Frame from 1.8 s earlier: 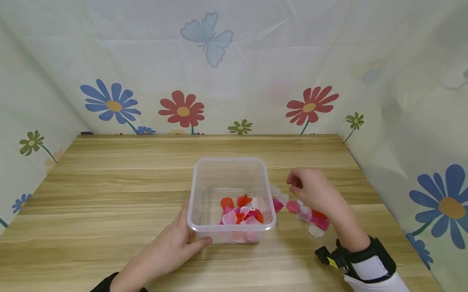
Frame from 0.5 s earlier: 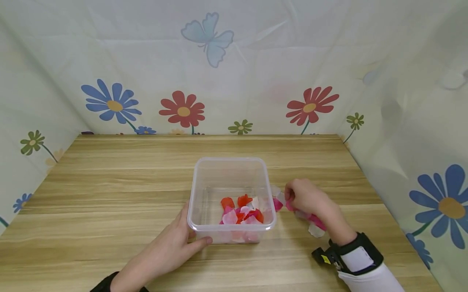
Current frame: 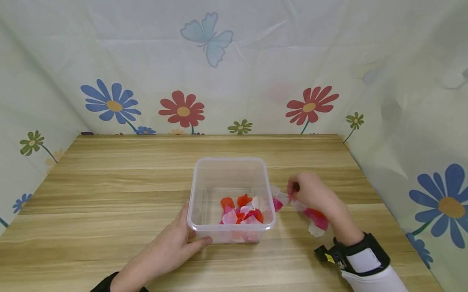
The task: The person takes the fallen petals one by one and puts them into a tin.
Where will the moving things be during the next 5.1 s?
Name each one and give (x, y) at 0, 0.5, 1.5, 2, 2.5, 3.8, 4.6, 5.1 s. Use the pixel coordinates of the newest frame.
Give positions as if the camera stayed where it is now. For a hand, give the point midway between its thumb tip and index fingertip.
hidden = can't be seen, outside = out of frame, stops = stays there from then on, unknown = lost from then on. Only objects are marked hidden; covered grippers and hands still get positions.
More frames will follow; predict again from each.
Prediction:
pink petal: (292, 196) (294, 189) (280, 184) (262, 192) (257, 193) (249, 208) stops
pale pink petal: (298, 206) (298, 206) (298, 206) hidden hidden (290, 200) (290, 199) (291, 192)
right hand: (292, 193) (294, 189) (282, 183) (268, 192) (262, 194) (290, 198) (292, 198) (290, 188)

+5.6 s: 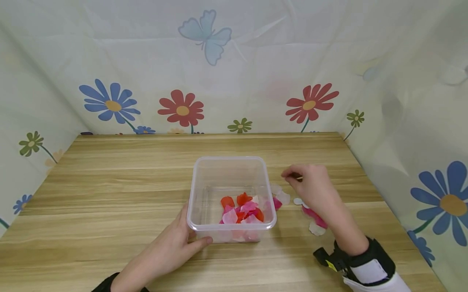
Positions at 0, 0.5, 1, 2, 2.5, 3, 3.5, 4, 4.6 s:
pale pink petal: (284, 178) (264, 184) (248, 194) hidden hidden hidden hidden hidden hidden
magenta petal: (276, 203) (276, 203) (276, 203) (276, 203) (276, 203) (277, 200) (278, 200) (280, 195) (280, 176)
right hand: (285, 179) (267, 185) (255, 197) (278, 175) (276, 197) (272, 201) (275, 200) (282, 191) (283, 175)

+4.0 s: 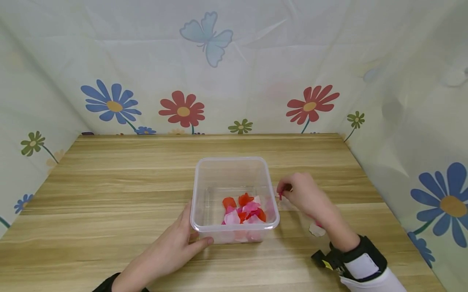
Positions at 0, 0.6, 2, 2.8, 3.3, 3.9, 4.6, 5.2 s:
magenta petal: (280, 195) (280, 176) (251, 212) stops
red petal: (319, 211) (319, 211) (319, 211) (319, 211) (319, 211) (315, 208) (318, 203) (318, 194)
right hand: (283, 192) (283, 176) (270, 181) (300, 188) (321, 199) (315, 206) (319, 201) (318, 194)

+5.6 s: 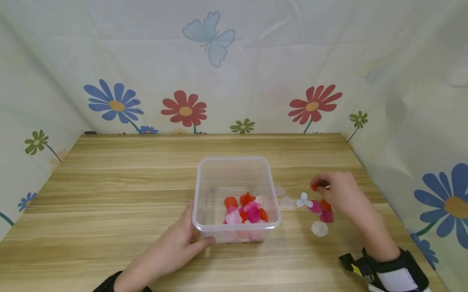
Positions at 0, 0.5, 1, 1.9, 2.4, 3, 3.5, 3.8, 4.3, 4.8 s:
red petal: (314, 187) (294, 185) (266, 197) (240, 214) stops
orange-red petal: (326, 206) (326, 206) (326, 206) (326, 206) (326, 206) (326, 206) (326, 205) (326, 205) (324, 199) (312, 178)
right hand: (314, 188) (296, 185) (269, 195) (288, 177) (309, 182) (325, 196) (324, 200) (324, 200) (324, 192) (314, 175)

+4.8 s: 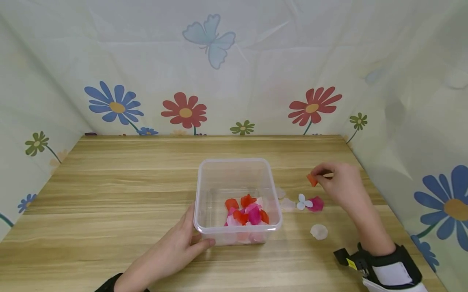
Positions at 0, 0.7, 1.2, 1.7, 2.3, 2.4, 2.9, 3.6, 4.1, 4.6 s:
orange-red petal: (312, 179) (283, 184) (268, 197) (266, 217) stops
translucent pale pink petal: (288, 204) (288, 204) (288, 204) (288, 204) (288, 204) (288, 204) (287, 205) (287, 209) (290, 198) (287, 184)
right hand: (314, 176) (288, 183) (272, 195) (281, 186) (288, 199) (288, 201) (288, 203) (291, 208) (292, 196) (290, 184)

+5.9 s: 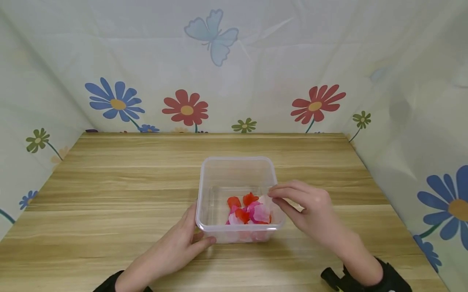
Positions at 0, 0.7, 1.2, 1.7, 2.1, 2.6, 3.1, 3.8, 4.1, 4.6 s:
white petal: (319, 232) (319, 232) (319, 232) (316, 229) (316, 225) (309, 214) (305, 199) (292, 183) (277, 184) (261, 199)
right hand: (273, 200) (300, 204) (314, 223) (316, 225) (316, 223) (307, 213) (303, 199) (290, 184) (279, 186) (263, 200)

